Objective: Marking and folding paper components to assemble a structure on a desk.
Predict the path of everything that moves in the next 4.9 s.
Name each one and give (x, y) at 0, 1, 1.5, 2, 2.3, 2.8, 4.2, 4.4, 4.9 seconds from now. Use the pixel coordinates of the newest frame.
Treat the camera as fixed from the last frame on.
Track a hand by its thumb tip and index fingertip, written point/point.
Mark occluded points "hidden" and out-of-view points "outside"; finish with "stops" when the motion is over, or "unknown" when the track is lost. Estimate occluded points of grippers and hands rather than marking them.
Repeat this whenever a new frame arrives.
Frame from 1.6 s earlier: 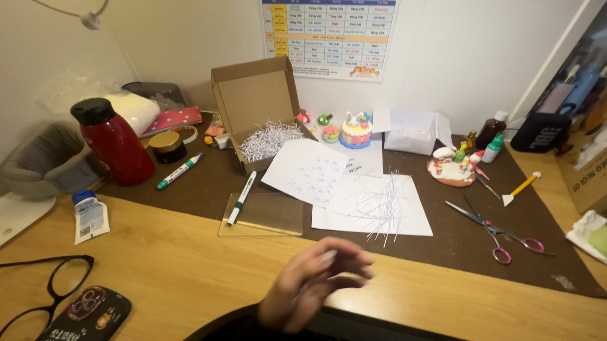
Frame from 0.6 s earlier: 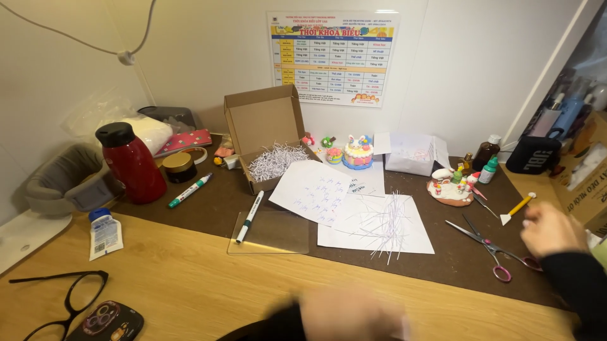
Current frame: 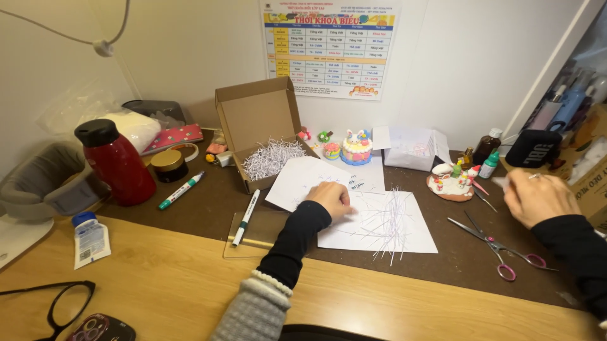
yellow sculpting tool with white tips: hidden (424, 239) (392, 234) (397, 232) (399, 231) (399, 228) (395, 233) (398, 232) (406, 230)
left hand: (357, 213)/(344, 209) (353, 196)/(352, 193) (362, 197)/(364, 191) (346, 184)/(348, 179) (362, 198)/(364, 196) (361, 203)/(363, 201) (364, 194)/(368, 196) (362, 194)/(363, 199) (358, 182)/(362, 184)
right hand: (508, 186)/(514, 187) (408, 203)/(400, 189) (375, 199)/(366, 186) (399, 204)/(397, 187) (385, 201)/(376, 185) (386, 203)/(377, 188) (381, 201)/(372, 185) (398, 184)/(399, 171) (390, 203)/(388, 175)

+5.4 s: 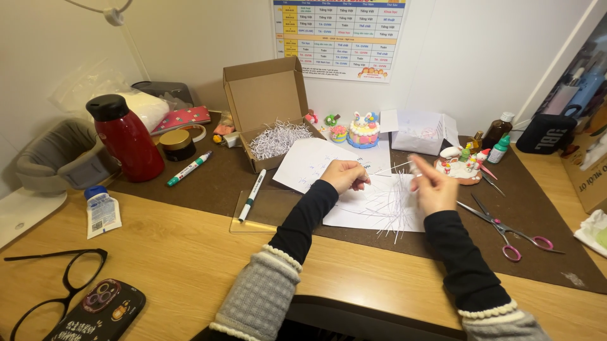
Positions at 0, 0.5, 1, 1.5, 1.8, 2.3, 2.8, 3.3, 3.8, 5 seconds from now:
yellow sculpting tool with white tips: (411, 211) (409, 214) (458, 196) (438, 196) (439, 196) (440, 195) (439, 192) (436, 197) (435, 200) (446, 201)
paper sheet with blue handwriting: (307, 164) (307, 164) (307, 164) (307, 164) (317, 162) (317, 144) (231, 206) stops
thin white paper strip: (389, 169) (378, 178) hidden hidden hidden hidden hidden hidden hidden hidden
left hand: (367, 176)/(370, 179) (365, 171)/(369, 174) (346, 160)/(347, 161) (267, 112)/(259, 116) (285, 148)/(276, 144) (287, 143)/(286, 146) (211, 165)/(203, 159) (280, 150)/(281, 150) (278, 143)/(280, 143) (388, 200)/(385, 198)
right hand: (417, 173)/(412, 152) (388, 189)/(385, 161) (462, 174)/(479, 162) (427, 174)/(426, 166) (438, 162)/(429, 175) (441, 162)/(434, 172) (444, 156)/(438, 174) (431, 160)/(428, 175) (429, 160)/(426, 176) (432, 169)/(430, 179)

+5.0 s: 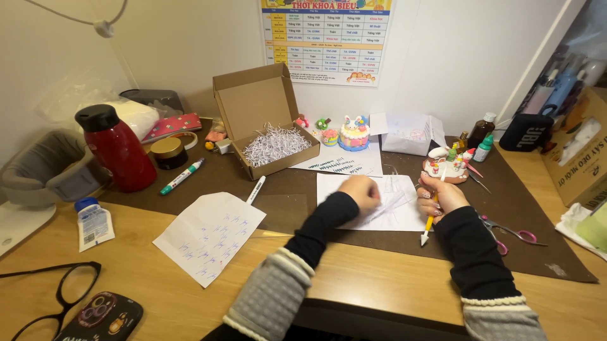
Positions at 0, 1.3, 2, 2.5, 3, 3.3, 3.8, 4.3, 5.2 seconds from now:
yellow sculpting tool with white tips: (434, 204) (432, 204) (426, 203) (426, 203) (428, 206) (429, 205) (428, 206) (433, 198) (412, 228)
bunch of straight paper strips: (392, 201) (386, 187) (370, 190) stops
left hand: (379, 204)/(376, 202) (392, 179)/(389, 177) (346, 175)/(347, 174) (309, 198)/(307, 192) (334, 127)/(336, 126) (353, 159)/(354, 159) (359, 194)/(362, 187) (355, 194)/(356, 187) (348, 180)/(349, 180)
right hand: (420, 172)/(418, 182) (418, 168)/(416, 179) (412, 167)/(408, 174) (409, 170)/(407, 175) (411, 173)/(410, 177) (411, 174)/(408, 178) (412, 174)/(409, 178) (439, 164)/(426, 172) (382, 201)/(375, 210)

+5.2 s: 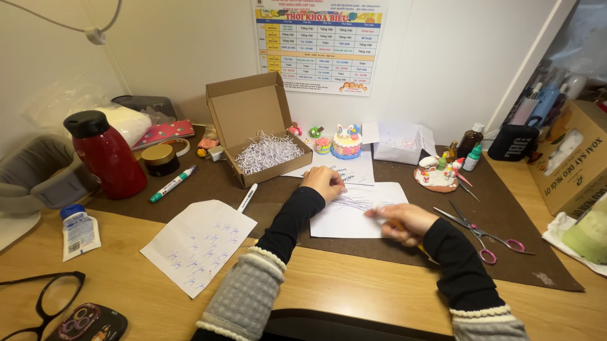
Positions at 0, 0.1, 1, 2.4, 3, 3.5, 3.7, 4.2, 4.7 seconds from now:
yellow sculpting tool with white tips: (406, 237) (411, 229) (416, 206) (418, 206) (406, 208) (396, 209) (395, 210) (391, 212) (390, 212)
thin white paper strip: (358, 184) (358, 184) (382, 167) (362, 176) (393, 177) (367, 185) (372, 192) (366, 187) (365, 190)
left hand: (343, 189)/(343, 188) (343, 186)/(344, 186) (334, 187)/(344, 174) (345, 171)/(347, 172) (357, 190)/(357, 192) (351, 179)/(350, 178) (363, 184)/(361, 185) (364, 188)/(366, 187) (361, 191)/(364, 193)
right hand: (376, 210)/(369, 219) (386, 197)/(378, 203) (410, 179)/(405, 160) (415, 185)/(421, 162) (428, 179)/(430, 161) (383, 199)/(378, 171) (384, 204)/(372, 183) (381, 200)/(369, 179) (378, 201)/(367, 181)

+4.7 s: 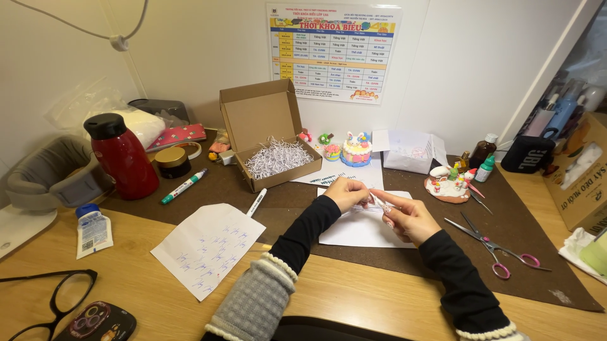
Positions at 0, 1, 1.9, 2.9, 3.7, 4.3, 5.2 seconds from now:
yellow sculpting tool with white tips: (398, 221) (423, 207) (420, 210) (424, 204) (431, 218) (396, 222) hidden
thin white paper strip: hidden hidden (354, 151) (369, 186) (406, 203) (380, 197) (380, 194)
left hand: (370, 198)/(373, 201) (270, 138)/(274, 122) (356, 147)/(359, 148) (362, 175)/(363, 176) (393, 212)/(397, 213) (378, 194)/(376, 202) (372, 199)/(375, 204)
right hand: (387, 209)/(376, 188) (420, 195)/(419, 172) (418, 196)/(415, 176) (406, 190)/(404, 198) (416, 184)/(425, 194) (389, 209)/(379, 191) (399, 204)/(388, 184)

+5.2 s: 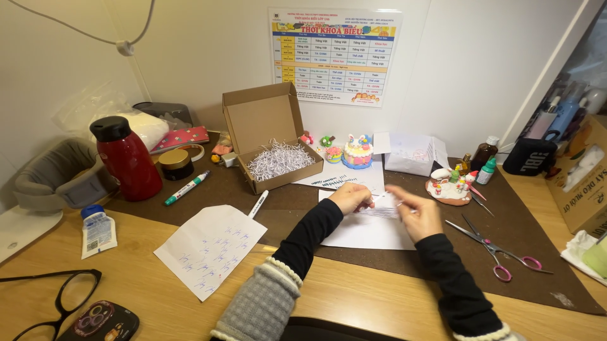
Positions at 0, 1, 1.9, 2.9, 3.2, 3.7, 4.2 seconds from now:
yellow sculpting tool with white tips: hidden (435, 207) (423, 208) (415, 226) stops
left hand: (372, 200)/(374, 205) (366, 198)/(369, 205) (345, 175)/(343, 177) (323, 200)/(326, 195) (332, 192)/(334, 194) (356, 210)/(355, 209) (361, 197)/(361, 195)
right hand: (398, 205)/(387, 184) (433, 190)/(433, 174) (419, 196)/(419, 177) (409, 195)/(396, 189) stops

